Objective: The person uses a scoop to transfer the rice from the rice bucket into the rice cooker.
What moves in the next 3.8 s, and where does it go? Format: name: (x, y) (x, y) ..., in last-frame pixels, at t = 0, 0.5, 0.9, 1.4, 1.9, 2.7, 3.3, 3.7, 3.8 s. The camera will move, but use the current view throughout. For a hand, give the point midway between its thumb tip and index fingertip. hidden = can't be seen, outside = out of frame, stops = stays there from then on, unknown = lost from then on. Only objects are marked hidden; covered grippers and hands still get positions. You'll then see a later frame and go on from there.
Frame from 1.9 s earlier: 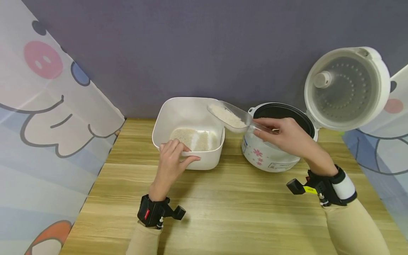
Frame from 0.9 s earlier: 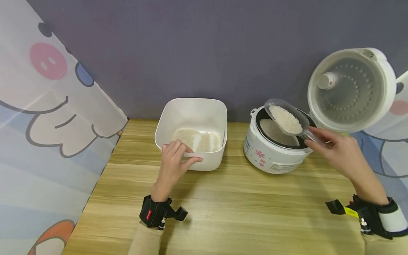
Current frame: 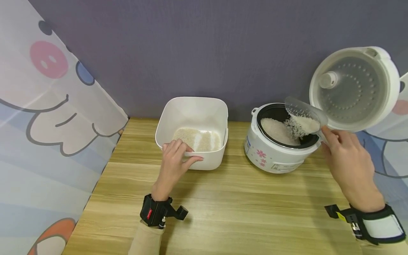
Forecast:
clear plastic scoop: (309, 118) (310, 118) (310, 118) (306, 119) (299, 119) (294, 121) (289, 119) (277, 123) (274, 124)
left hand: (194, 159) (194, 159) (194, 156) (156, 133) (157, 135) (160, 142) (159, 147) (158, 143) (158, 142)
right hand: (331, 134) (333, 135) (334, 138) (328, 141) (322, 141) (316, 144) (313, 142) (297, 142) (294, 142)

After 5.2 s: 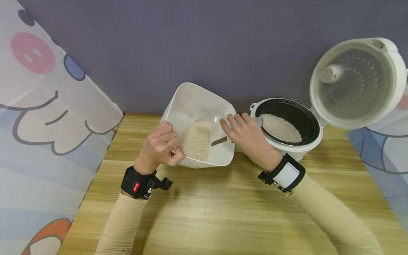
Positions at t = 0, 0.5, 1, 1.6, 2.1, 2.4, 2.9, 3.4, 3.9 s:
clear plastic scoop: (215, 120) (210, 120) (210, 123) (210, 133) (208, 140) (208, 142) (208, 148) (207, 151) (205, 152)
right hand: (227, 121) (222, 121) (223, 129) (225, 138) (223, 139) (223, 141) (227, 147) (222, 153) (218, 156)

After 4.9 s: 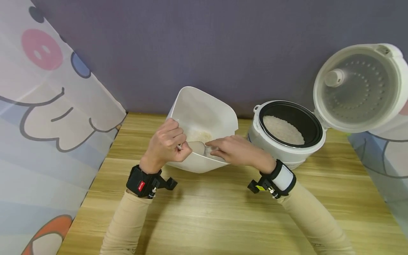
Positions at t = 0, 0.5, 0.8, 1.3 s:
clear plastic scoop: (198, 149) (199, 143) (201, 140) (210, 136)
right hand: (208, 151) (214, 143) (220, 140) (233, 138)

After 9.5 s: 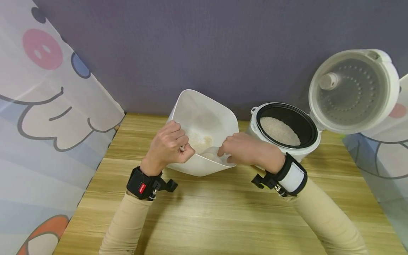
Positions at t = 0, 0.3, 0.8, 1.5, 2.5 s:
clear plastic scoop: (211, 154) (211, 155) (207, 155) (202, 154) hidden
right hand: (226, 162) (224, 162) (217, 159) (213, 160) unknown

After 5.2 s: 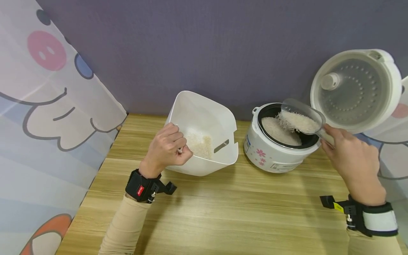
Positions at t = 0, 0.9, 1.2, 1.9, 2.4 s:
clear plastic scoop: (305, 119) (310, 116) (308, 116) (275, 112) hidden
right hand: (330, 133) (336, 129) (336, 130) (303, 125) unknown

